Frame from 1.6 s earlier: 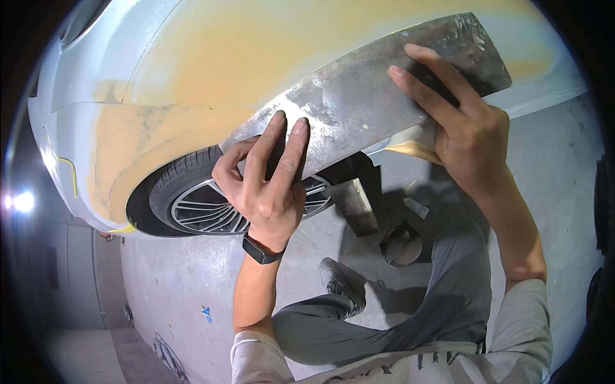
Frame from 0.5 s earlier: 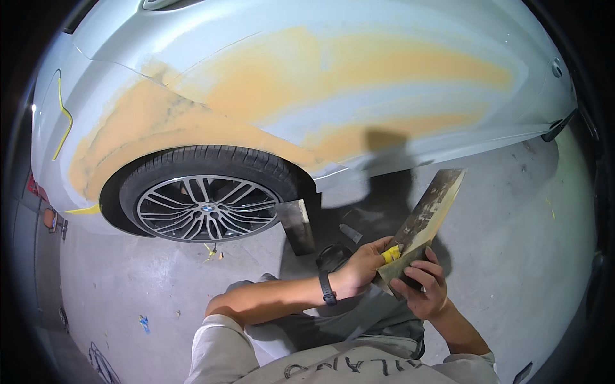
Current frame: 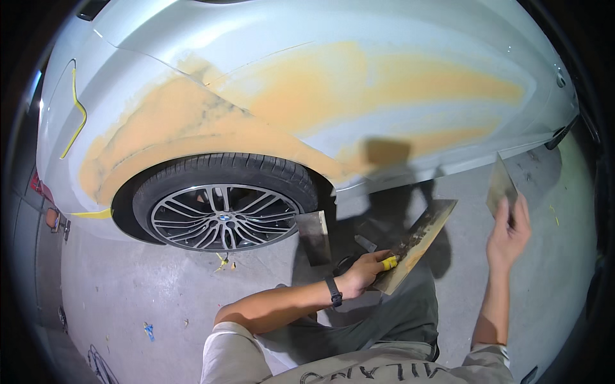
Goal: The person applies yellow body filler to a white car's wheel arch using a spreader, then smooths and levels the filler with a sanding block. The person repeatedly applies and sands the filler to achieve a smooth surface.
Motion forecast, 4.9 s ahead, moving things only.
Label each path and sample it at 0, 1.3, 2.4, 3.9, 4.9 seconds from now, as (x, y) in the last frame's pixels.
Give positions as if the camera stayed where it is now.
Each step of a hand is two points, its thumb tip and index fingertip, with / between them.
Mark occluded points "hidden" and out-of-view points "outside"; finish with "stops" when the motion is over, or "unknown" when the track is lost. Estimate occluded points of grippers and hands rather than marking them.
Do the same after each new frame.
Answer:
long metal smoothing blade: (416, 245) (425, 241) (424, 243) (433, 229) (345, 233)
small filler spreader: (501, 188) (444, 224) (439, 266) (412, 280) (483, 244)
left hand: (393, 262)/(398, 256) (398, 258)/(410, 254) (392, 267)/(404, 259) (400, 240)/(415, 226) (304, 241)/(315, 230)
right hand: (494, 205)/(492, 196) (452, 242)/(446, 218) (455, 251)/(453, 238) (424, 276)/(425, 263) (493, 247)/(491, 233)

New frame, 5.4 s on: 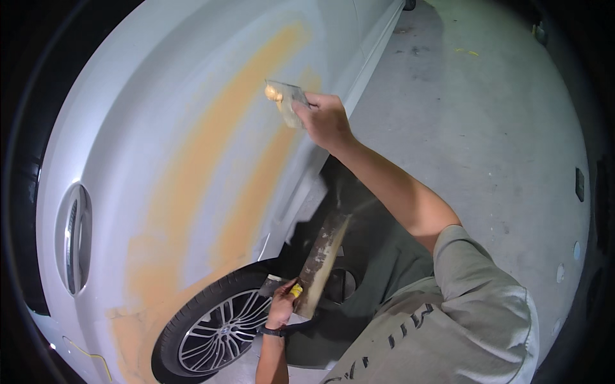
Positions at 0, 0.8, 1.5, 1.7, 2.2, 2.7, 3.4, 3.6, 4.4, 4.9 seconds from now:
long metal smoothing blade: (322, 264) (329, 270) (334, 278) (339, 253) (338, 267) (327, 278) (297, 160) (299, 75) (296, 55) (248, 125)
small filler spreader: (286, 102) (287, 49) (192, 170) (178, 229) (306, 37) (231, 140) (331, 208) (311, 138) (306, 123) (275, 195)
left hand: (297, 291)/(300, 278) (302, 296)/(308, 283) (308, 290)/(315, 276) (311, 284)/(313, 275) (306, 290)/(316, 274) (308, 286)/(315, 274) (269, 171)/(269, 162) (271, 53)/(268, 46) (274, 26)/(275, 23) (200, 115)/(216, 91)
right hand: (297, 113)/(293, 110) (293, 59)/(287, 47) (204, 193)/(195, 168) (198, 240)/(180, 218) (311, 45)/(306, 41) (242, 158)/(235, 137) (321, 179)/(313, 149) (323, 110)/(317, 92) (315, 98)/(302, 67) (278, 165)/(262, 128)

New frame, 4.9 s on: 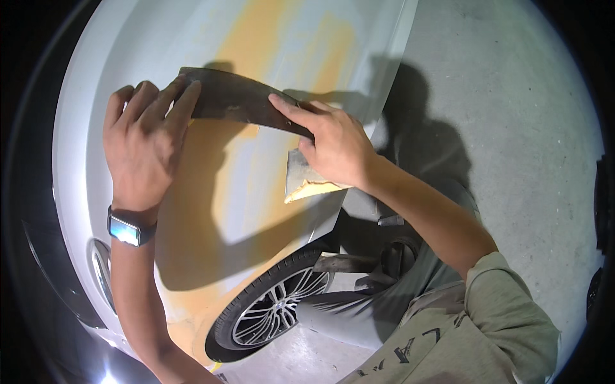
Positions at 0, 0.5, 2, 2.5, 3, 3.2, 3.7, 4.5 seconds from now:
long metal smoothing blade: (252, 102) (227, 232) outside (266, 50) (224, 155) (212, 200) (206, 269) (250, 8)
small filler spreader: (309, 179) (286, 277) (336, 60) (314, 130) (287, 218) (274, 253) (260, 306) (317, 88)
left hand: (180, 113)/(190, 78) (162, 260)/(165, 235) outside (202, 45)/(215, 21) (161, 181)/(169, 140) (162, 228)/(165, 192) (156, 292)/(161, 272) outside
right hand: (309, 139)/(276, 98) (278, 247)/(239, 216) (342, 32)/(319, 3) (312, 92)/(289, 53) (285, 182)/(254, 144) (270, 219)/(237, 187) (259, 282)/(221, 257) (315, 50)/(282, 17)

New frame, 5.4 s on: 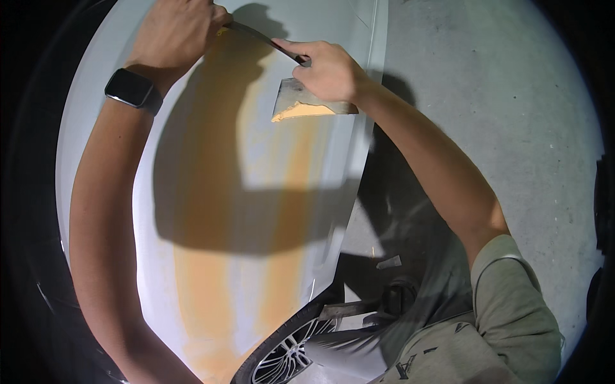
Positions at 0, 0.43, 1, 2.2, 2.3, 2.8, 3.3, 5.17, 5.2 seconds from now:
long metal smoothing blade: (264, 40) (266, 44) (256, 68) (204, 242) (197, 265) (207, 311) (426, 146) (413, 178) (413, 178)
small filler spreader: (306, 102) (307, 105) (299, 134) (273, 306) (268, 322) (300, 348) (470, 113) (313, 6) (312, 0)
left hand: (219, 25)/(203, 32) (217, 28)/(194, 37) (205, 52)/(206, 48) (151, 261)/(152, 226) (151, 283)/(149, 248) (160, 334)/(156, 301) (392, 198)/(390, 185) (420, 216)/(423, 209) (420, 216)/(423, 208)
right hand: (299, 70)/(276, 44) (301, 75)/(276, 48) (293, 99)/(266, 71) (265, 274)/(227, 235) (262, 293)/(221, 252) (273, 319)/(229, 294) (452, 90)/(444, 92) outside outside

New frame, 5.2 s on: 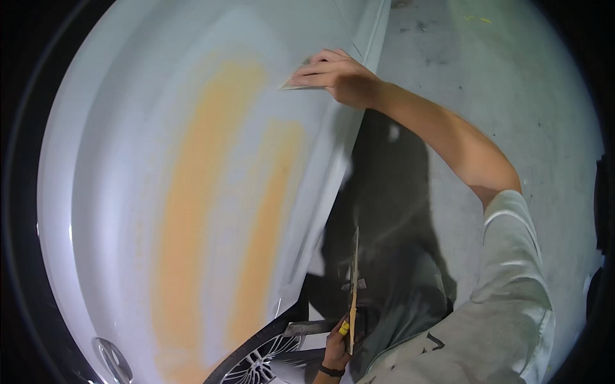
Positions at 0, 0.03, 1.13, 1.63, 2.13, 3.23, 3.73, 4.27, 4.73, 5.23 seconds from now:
long metal smoothing blade: (355, 286) (354, 286) (355, 268) (327, 308) (346, 322) (349, 325) (338, 328) (341, 338) (336, 347) (318, 367)
small filler spreader: (303, 84) (302, 76) (156, 342) (321, 328) (146, 338) (281, 323) (338, 317) (298, 315) (224, 335) (327, 368)
left hand: (344, 323)/(351, 314) (345, 322)/(352, 314) (360, 316)/(364, 303) (335, 346)/(339, 324) (352, 354)/(353, 339) (350, 360)/(351, 343) (339, 366)/(343, 345) (348, 375)/(353, 358) (350, 383)/(354, 370) outside/(319, 374)
right hand: (320, 70)/(293, 71) (318, 64)/(292, 62) (171, 345)/(148, 339) (339, 339)/(322, 344) (164, 339)/(146, 342) (288, 324)/(278, 323) (356, 323)/(338, 327) (313, 319)/(293, 324) (237, 336)/(221, 341) (317, 361)/(314, 346)

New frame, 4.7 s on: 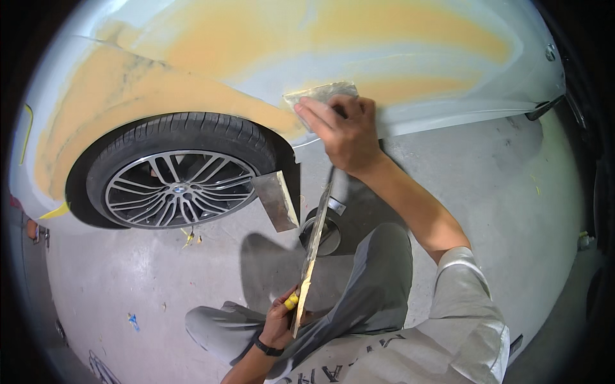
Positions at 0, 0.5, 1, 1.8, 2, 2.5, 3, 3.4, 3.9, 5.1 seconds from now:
long metal smoothing blade: (315, 245) (289, 249) (242, 259) (300, 272) (284, 276) (264, 285) (274, 258) (269, 219) (230, 222) (231, 235)
small filler spreader: (320, 103) (319, 254) (329, 290) (271, 314) (347, 314) (403, 295) (218, 296) (307, 312) (295, 309) (274, 253)
white car door: (346, 43) (346, 43) (346, 43) (346, 43) (346, 43) (346, 43) (346, 43) (346, 43) (346, 43) (549, 128)
left hand: (292, 298)/(304, 285) (254, 274)/(271, 260) (205, 254)/(225, 239) (259, 234)/(292, 222) (236, 240)/(272, 230) (214, 265)/(247, 283) (243, 270)/(259, 269) (252, 219)/(265, 221) (221, 211)/(227, 209) unknown
right hand: (326, 120)/(304, 102) (333, 234)/(338, 218) (344, 296)/(366, 276) (285, 317)/(301, 302) (360, 320)/(375, 301) (405, 308)/(430, 288) (238, 307)/(250, 289) (314, 322)/(336, 301) (304, 310)/(323, 289) (279, 253)/(293, 240)

